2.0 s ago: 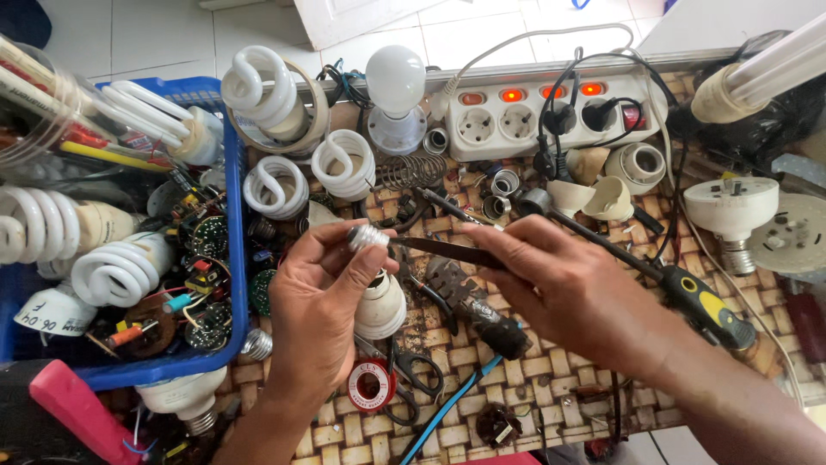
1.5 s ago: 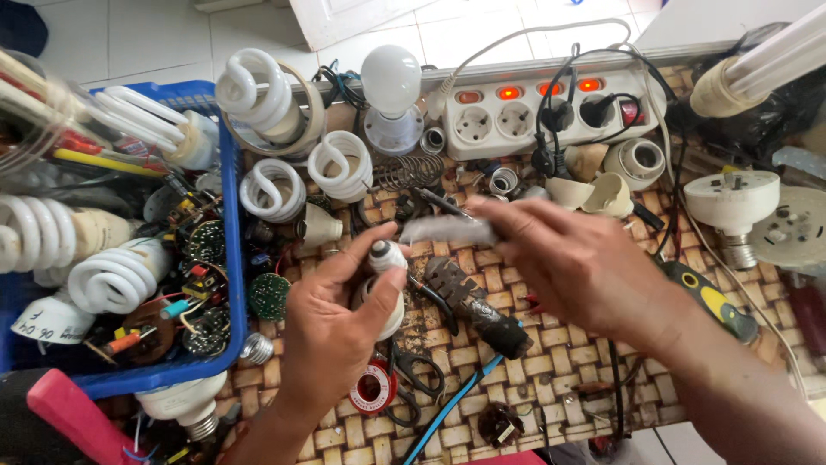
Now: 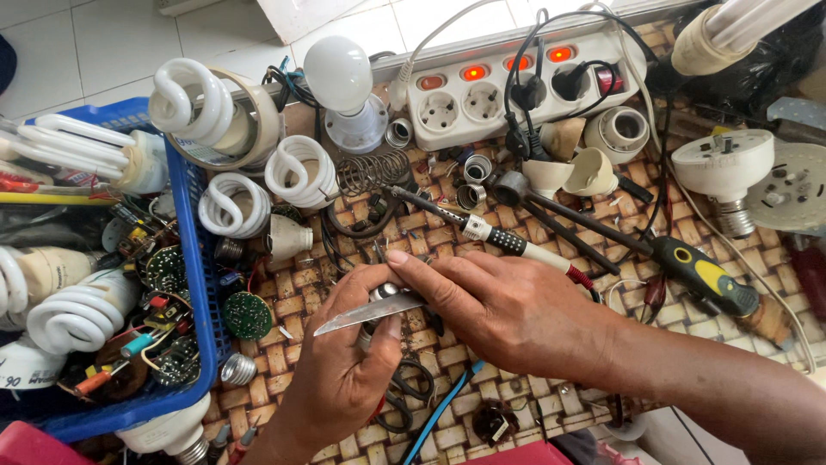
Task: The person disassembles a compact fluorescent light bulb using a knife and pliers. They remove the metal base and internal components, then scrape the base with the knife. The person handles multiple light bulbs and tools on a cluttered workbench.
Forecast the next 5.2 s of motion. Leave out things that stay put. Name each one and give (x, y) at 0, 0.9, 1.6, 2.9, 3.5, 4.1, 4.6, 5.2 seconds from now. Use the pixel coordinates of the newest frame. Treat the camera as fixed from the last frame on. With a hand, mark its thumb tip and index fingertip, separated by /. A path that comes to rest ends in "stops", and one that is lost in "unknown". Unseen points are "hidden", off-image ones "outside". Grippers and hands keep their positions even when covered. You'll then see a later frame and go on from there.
knife with wooden handle: (410, 301) (402, 314) (421, 261) (409, 278) (416, 276) (418, 283) (422, 284) (417, 279)
metal screw base: (386, 293) (379, 303) (371, 281) (336, 265) (342, 265) (345, 267) (354, 266) (345, 261)
white spiral bulb body: (372, 336) hidden (384, 320) (382, 320) (385, 324) (385, 325) (392, 325) (395, 316)
left hand: (395, 314)/(400, 270) (411, 321)/(404, 293) (371, 292)/(392, 271) (312, 245)/(354, 243) (320, 245)/(358, 249) (322, 244)/(358, 253) (337, 256)/(364, 254) (349, 262)/(357, 251)
right hand: (448, 297)/(401, 254) (434, 310)/(399, 263) (450, 285)/(421, 210) (437, 314)/(422, 272) (444, 300)/(434, 267) (448, 302)/(437, 275) (448, 307)/(439, 277) (433, 292)/(430, 283)

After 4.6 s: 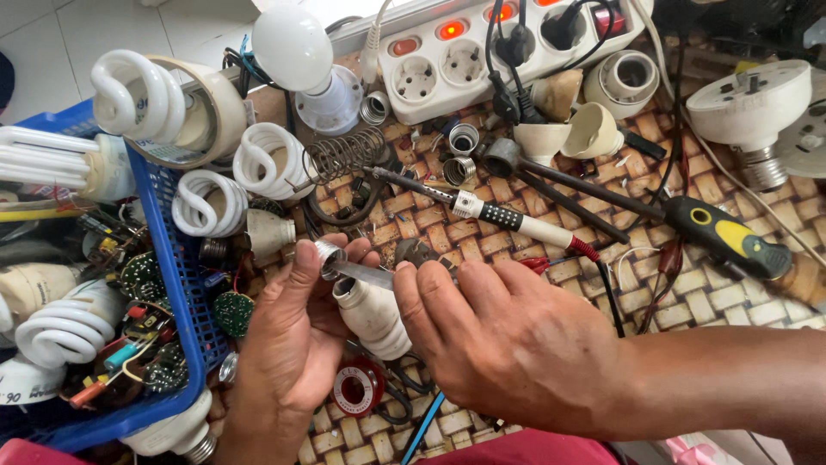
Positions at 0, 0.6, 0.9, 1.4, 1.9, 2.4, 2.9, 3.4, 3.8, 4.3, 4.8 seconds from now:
knife with wooden handle: (385, 279) (389, 270) (381, 274) (393, 274) (389, 279) (398, 271) (396, 265) (396, 270) (408, 259) (397, 258) (379, 294)
metal screw base: (329, 258) (318, 254) (313, 255) (310, 256) (308, 258) (308, 259) (302, 258) (303, 269) (257, 251) (325, 280) (349, 284)
white spiral bulb body: (374, 316) (375, 307) (368, 311) (364, 312) (363, 313) (363, 310) (362, 305) (351, 314) (311, 303) (339, 319) hidden
left hand: (308, 250)/(341, 244) (321, 255)/(331, 242) (321, 254)/(325, 237) (323, 256)/(320, 238) (322, 257)/(319, 236) (318, 259)/(320, 240) (322, 264)/(301, 224) (321, 265)/(326, 247) (255, 252)/(256, 243) (322, 291)/(346, 242) (369, 309)/(371, 259)
right hand: (413, 302)/(405, 269) (407, 282)/(403, 273) (405, 282)/(392, 270) (397, 283)/(391, 274) (391, 286)/(384, 282) (397, 287)/(393, 303) (390, 282)/(389, 279) (399, 282)/(407, 301) (410, 285)/(420, 279) (423, 265)/(380, 231) (402, 300)/(362, 245)

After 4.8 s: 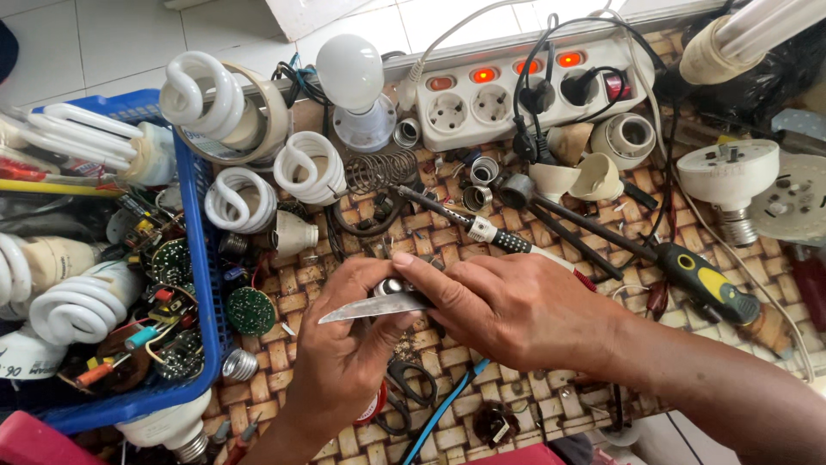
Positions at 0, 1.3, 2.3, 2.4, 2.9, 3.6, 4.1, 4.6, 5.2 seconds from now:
knife with wooden handle: (413, 301) (401, 314) (426, 258) (440, 264) (428, 266) stops
black-handled pliers: (411, 316) (411, 316) (411, 316) (411, 316) (406, 300) (423, 299) (414, 296) (403, 294) (404, 317)
metal screw base: (390, 288) hidden (335, 275) (332, 273) (306, 265) (308, 262) (334, 272) (350, 277) (367, 290)
white spiral bulb body: hidden hidden (356, 321) (356, 320) (339, 315) (358, 310) (386, 320) (396, 316) (390, 327)
left hand: (410, 311)/(409, 268) (409, 341)/(404, 313) (328, 259)/(355, 257) (321, 256)/(350, 253) (291, 246)/(320, 248) (293, 241)/(317, 243) (322, 244)/(343, 257) (339, 250)/(351, 256) (358, 266)/(363, 270)
right hand: (431, 309)/(407, 253) (429, 325)/(397, 274) (428, 295)/(416, 252) (417, 305)/(424, 294) (420, 297)/(433, 291) (445, 283)/(457, 295) (449, 299)/(433, 304) (422, 313)/(446, 290) (402, 324)/(444, 320)

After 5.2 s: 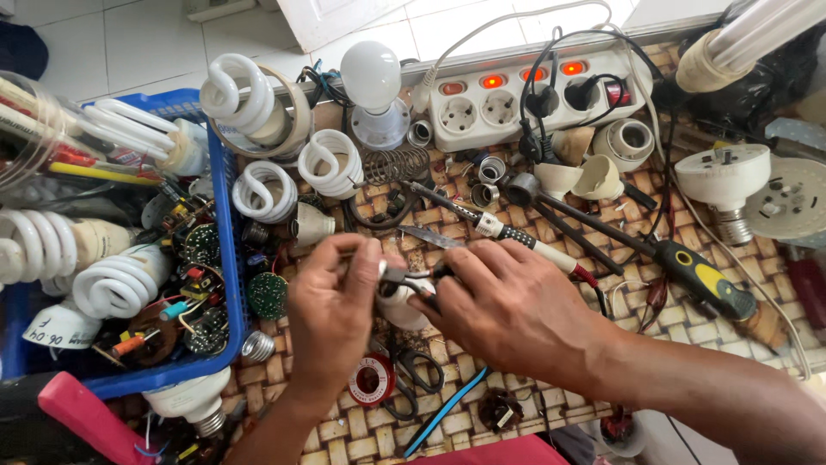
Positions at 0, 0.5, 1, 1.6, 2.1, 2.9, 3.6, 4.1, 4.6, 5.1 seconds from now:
knife with wooden handle: (448, 243) (448, 243) (448, 243) (448, 243) (460, 253) (422, 240) (449, 246) (453, 241) (457, 240) (471, 237)
black-handled pliers: (419, 280) (419, 314) (419, 316) (444, 278) (440, 322) stops
metal screw base: (382, 270) hidden hidden (307, 243) (305, 231) (336, 237) (344, 243) (346, 243) (347, 239) (353, 237)
white spiral bulb body: (403, 305) (395, 325) (391, 326) (344, 256) (353, 284) (379, 290) (379, 302) stops
left hand: (375, 246)/(379, 253) (372, 264)/(356, 310) (362, 265)/(355, 309) (328, 257)/(317, 211) (276, 230)/(315, 202) (313, 224)/(339, 220) (323, 223)/(355, 228) (325, 224)/(352, 228) (316, 220)/(357, 224) (333, 226)/(362, 227)
right hand: (415, 299)/(453, 297) (406, 342)/(468, 340) (409, 343)/(455, 332) (443, 297)/(463, 306) (473, 261)/(487, 262) (443, 275)/(438, 248) (467, 289)/(440, 260) (471, 289)/(443, 257) (475, 284)/(447, 253) (479, 281)/(452, 249)

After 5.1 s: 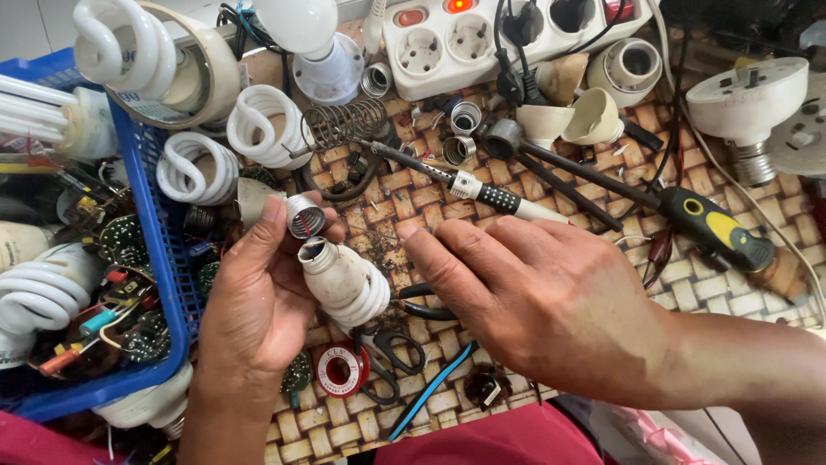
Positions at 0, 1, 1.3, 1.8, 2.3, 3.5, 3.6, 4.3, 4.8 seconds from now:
knife with wooden handle: (390, 238) (396, 236) (399, 237) (400, 238) (387, 225) (366, 243) (367, 258) (364, 238) (363, 233)
metal screw base: (303, 216) (304, 218) (309, 220) (301, 213) (280, 212) (344, 233) (343, 237) (342, 230) hidden
white spiral bulb body: (345, 282) (346, 283) (348, 287) (354, 267) (328, 261) (327, 278) (343, 285) (351, 275) (352, 279)
left hand: (275, 205)/(315, 202) (277, 204)/(313, 203) (285, 209)/(320, 205) (296, 221)/(300, 207) (280, 221)/(262, 203) (359, 258)/(350, 218) (360, 266)/(355, 217) (352, 256)/(351, 212) (353, 257)/(354, 203)
right hand: (443, 266)/(406, 229) (446, 268)/(414, 229) (449, 268)/(413, 228) (411, 279)/(403, 232) (398, 254)/(399, 219) (411, 250)/(380, 207) (405, 270)/(363, 218) (411, 243)/(354, 211) (457, 252)/(358, 205)

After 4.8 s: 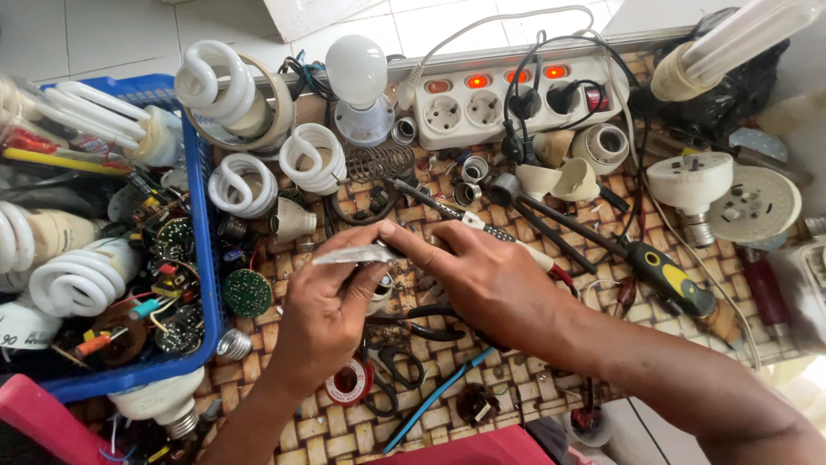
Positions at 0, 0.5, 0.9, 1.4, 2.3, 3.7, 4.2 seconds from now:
knife with wooden handle: (387, 253) (366, 258) (365, 259) (364, 250) (425, 233) (422, 249) (421, 251)
metal screw base: hidden hidden hidden hidden (362, 256) (408, 291) (425, 287)
white spiral bulb body: (379, 289) (375, 301) (374, 302) (371, 309) (365, 307) (382, 310) (393, 302)
left hand: (383, 270)/(387, 226) (384, 266)/(381, 241) (381, 264)/(383, 240) (382, 261)/(383, 237) (381, 257)/(380, 239) (445, 329)/(398, 265) (433, 299)/(410, 279)
right hand: (462, 278)/(387, 229) (447, 274)/(378, 241) (453, 273)/(377, 236) (442, 259)/(372, 235) (444, 240)/(437, 225) (406, 295)/(407, 268) (440, 290)/(414, 272)

